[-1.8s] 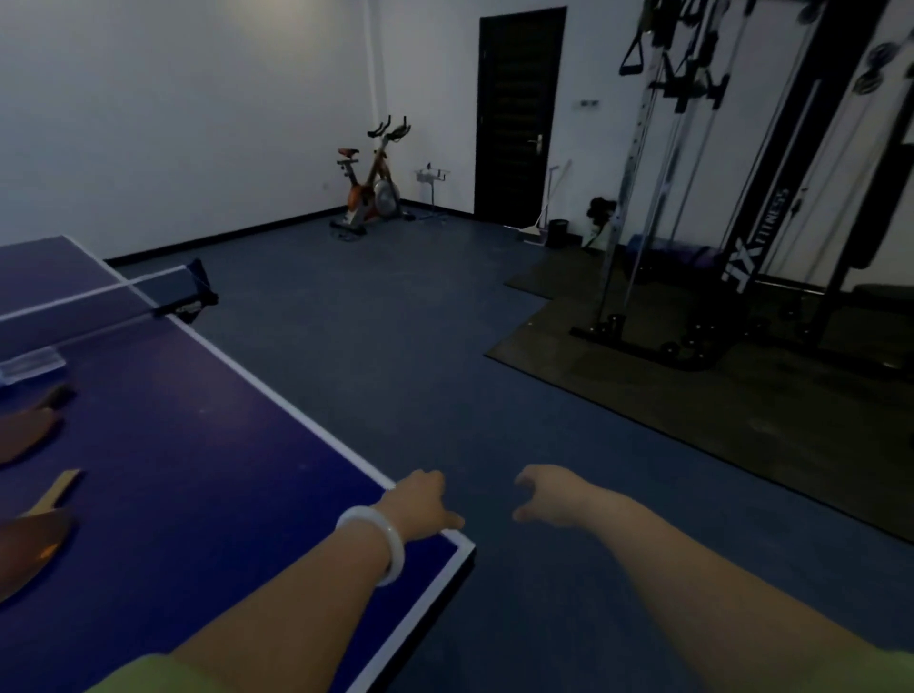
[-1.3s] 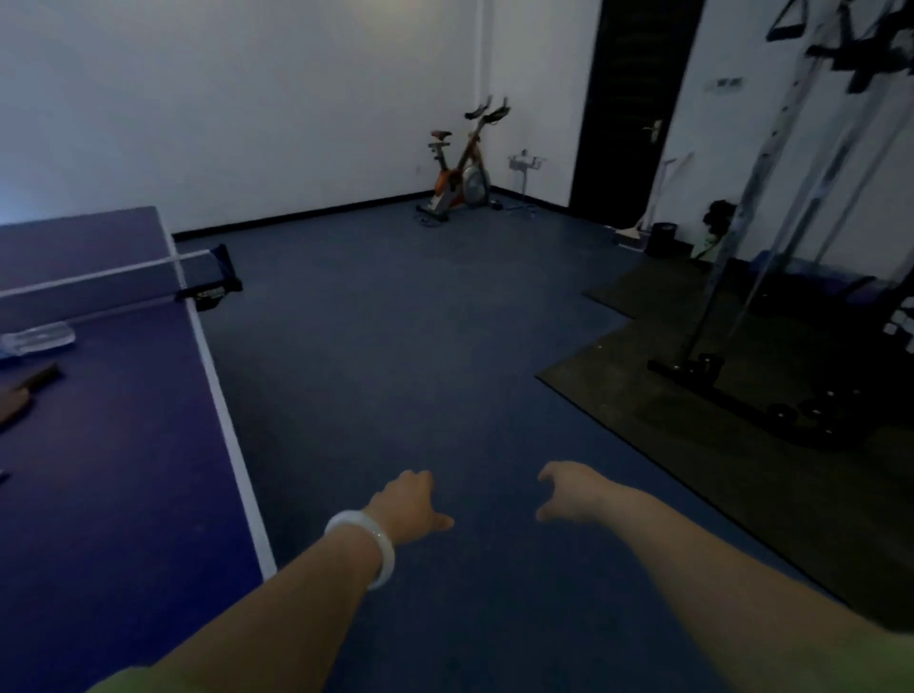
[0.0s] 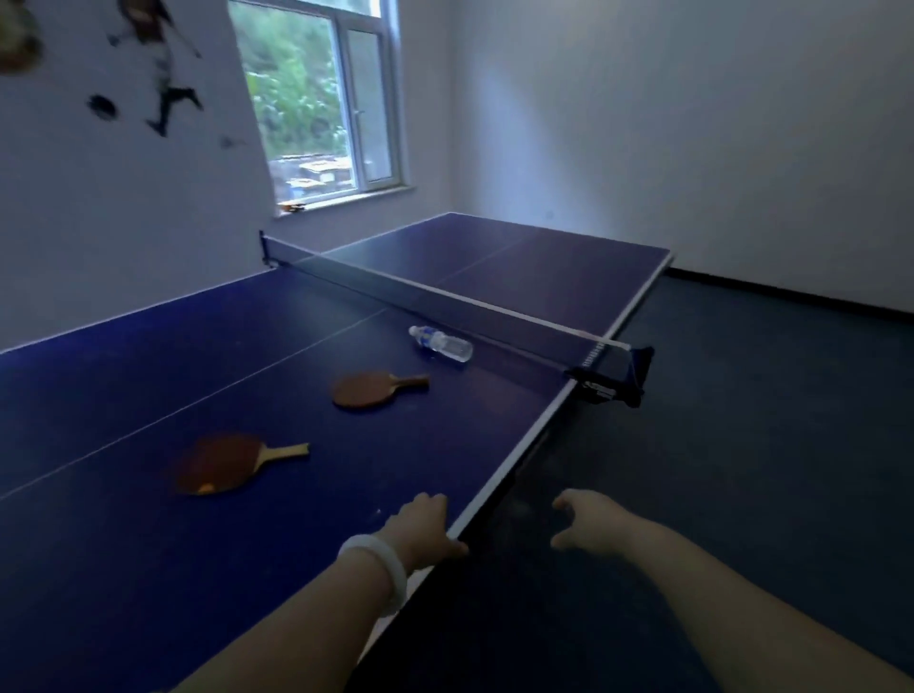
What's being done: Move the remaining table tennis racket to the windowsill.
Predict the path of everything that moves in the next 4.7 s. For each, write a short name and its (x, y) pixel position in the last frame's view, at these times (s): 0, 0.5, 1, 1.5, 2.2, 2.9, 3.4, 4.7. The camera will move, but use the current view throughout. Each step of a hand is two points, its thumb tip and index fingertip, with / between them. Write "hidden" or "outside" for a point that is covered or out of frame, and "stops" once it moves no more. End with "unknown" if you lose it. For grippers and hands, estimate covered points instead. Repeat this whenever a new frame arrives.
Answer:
red paddle with light wooden handle: (228, 463) (228, 463) (228, 463) (228, 463) (228, 463) (261, 457) (265, 463) (319, 469)
red paddle with dark brown handle: (371, 389) (371, 389) (371, 389) (371, 389) (345, 403) (344, 416) (339, 428) (382, 419)
left hand: (467, 545)/(443, 510) (397, 476)/(375, 466) (386, 434)/(355, 427) (385, 436)/(333, 431) (352, 428)/(309, 435) (341, 460)/(313, 455) (310, 468)/(276, 482) (342, 482)/(345, 492)
right hand: (551, 543)/(557, 505) (433, 454)/(433, 433) (407, 406)/(409, 392) (399, 388)/(398, 368) (372, 422)/(377, 413) (366, 441)/(374, 431) (363, 454)/(372, 441) (404, 448)/(407, 453)

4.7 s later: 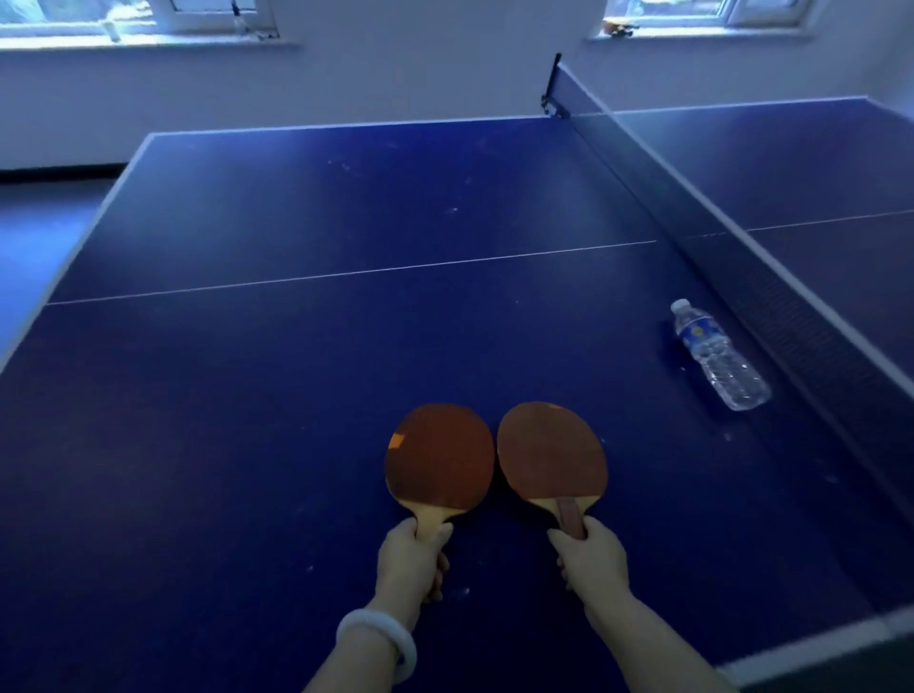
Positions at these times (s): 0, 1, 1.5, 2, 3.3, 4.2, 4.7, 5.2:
red paddle with light wooden handle: (438, 466) outside outside outside outside outside outside outside
red paddle with dark brown handle: (553, 460) hidden hidden outside outside outside outside outside
left hand: (445, 527)/(440, 545) outside outside outside outside outside outside outside
right hand: (555, 535)/(556, 545) outside outside outside outside outside outside outside

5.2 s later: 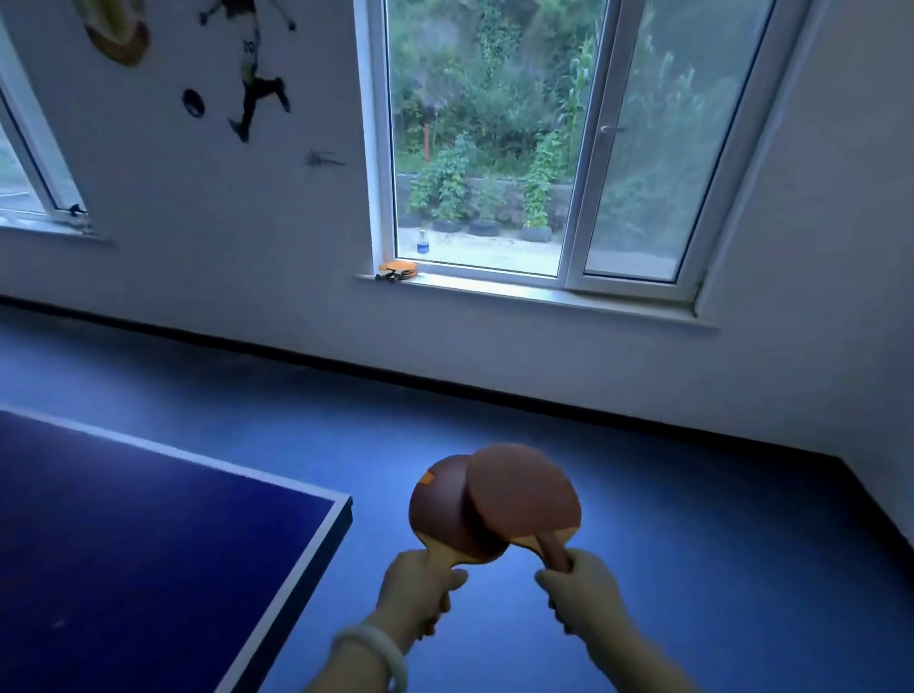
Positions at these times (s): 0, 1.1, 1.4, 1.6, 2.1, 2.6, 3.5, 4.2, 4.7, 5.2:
red paddle with light wooden handle: (451, 514) (405, 294) (380, 272) (381, 265) (383, 257) (394, 261) (391, 271) stops
red paddle with dark brown handle: (526, 499) (432, 277) (410, 260) (406, 254) (407, 242) (407, 244) (396, 249) stops
left hand: (458, 575)/(448, 594) (411, 304)/(407, 305) (384, 279)/(380, 280) (383, 270)/(379, 272) (383, 261)/(379, 260) (389, 264)/(385, 264) (377, 266)/(375, 266) (372, 270)/(368, 269) stops
right hand: (549, 583)/(546, 581) (445, 297)/(444, 298) (418, 278)/(420, 280) (413, 270)/(414, 273) (412, 257)/(412, 256) (410, 260)/(411, 260) (396, 263)/(397, 264) stops

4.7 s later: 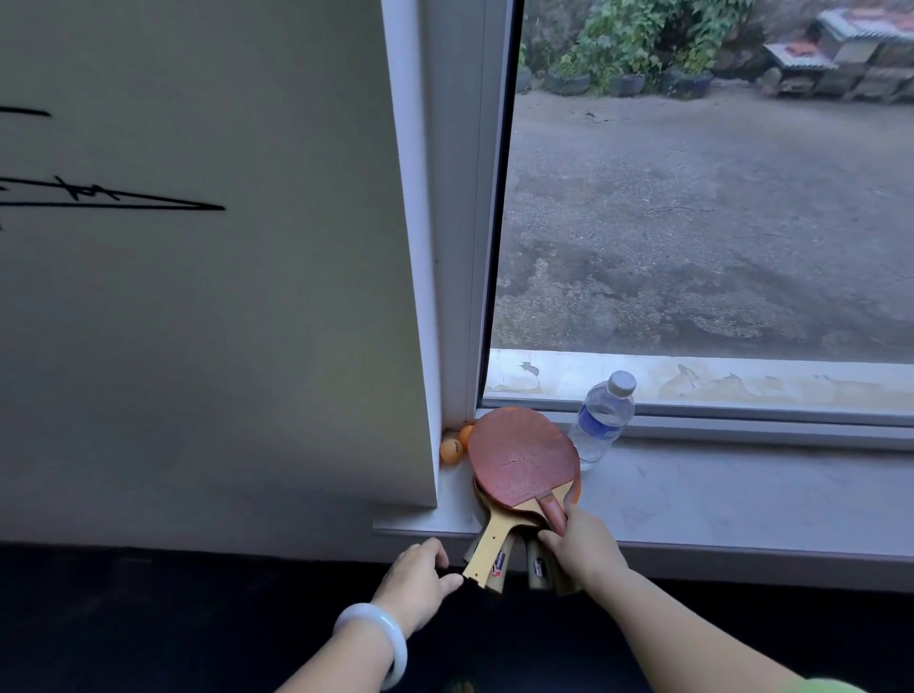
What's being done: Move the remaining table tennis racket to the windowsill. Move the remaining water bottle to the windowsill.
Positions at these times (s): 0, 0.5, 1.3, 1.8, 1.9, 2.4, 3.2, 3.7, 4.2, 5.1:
left hand: (460, 571)/(446, 567) (466, 592)/(450, 590) outside unknown
right hand: (541, 531)/(558, 525) (562, 525)/(582, 550) outside unknown

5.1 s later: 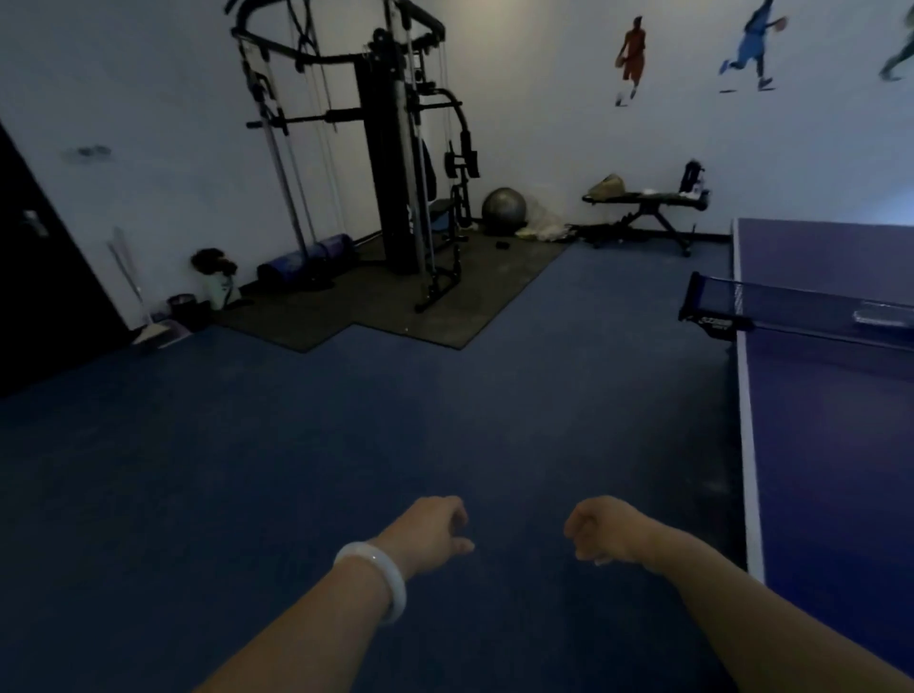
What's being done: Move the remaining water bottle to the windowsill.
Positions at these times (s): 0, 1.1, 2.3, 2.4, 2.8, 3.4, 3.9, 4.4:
clear water bottle with blue label: (884, 317) (884, 317) (884, 317) (884, 317) (884, 317) (903, 319) (896, 299) (857, 279)
left hand: (473, 543)/(466, 525) (608, 282)/(608, 279) (754, 254)/(759, 256) (767, 260)/(774, 262) (809, 286)/(822, 289) (814, 303)/(858, 295) (814, 302)/(857, 297) (817, 296)/(855, 298)
right hand: (583, 556)/(574, 543) (659, 292)/(661, 289) (774, 271)/(777, 272) (787, 276)/(791, 276) (826, 296)/(830, 298) (882, 309)/(898, 329) (873, 297)/(882, 302) (834, 281)/(849, 281)

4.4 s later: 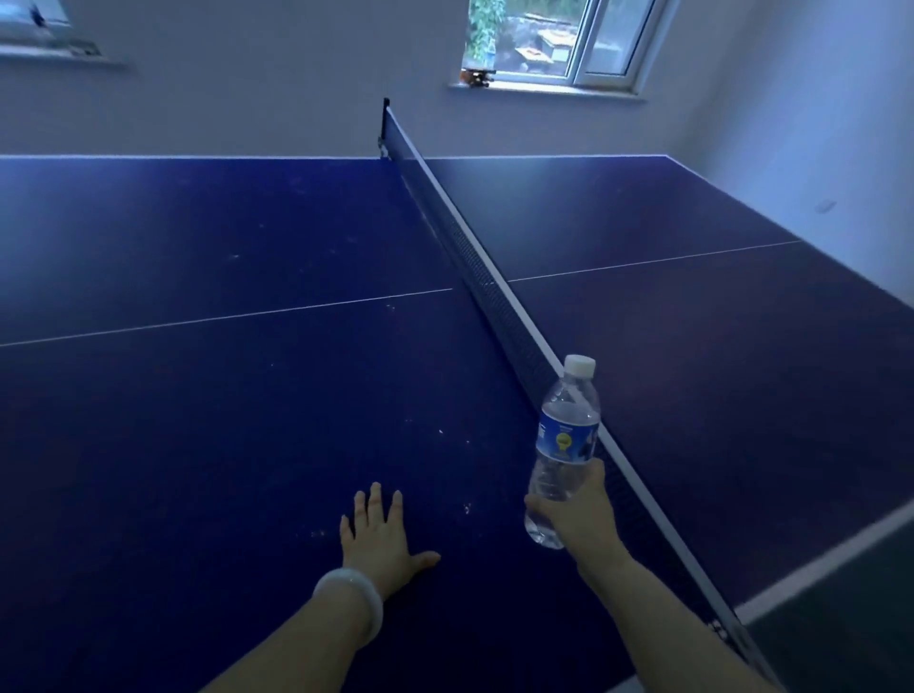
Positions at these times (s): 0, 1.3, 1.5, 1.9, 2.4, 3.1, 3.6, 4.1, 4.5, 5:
clear water bottle with blue label: (563, 454) outside outside outside outside outside outside outside (862, 142) (752, 112)
left hand: (440, 549)/(394, 483) outside outside outside outside outside outside outside (850, 157)/(834, 157) (748, 127)/(735, 128)
right hand: (531, 501)/(562, 468) outside outside outside outside outside outside outside (864, 150)/(859, 149) (756, 120)/(752, 118)

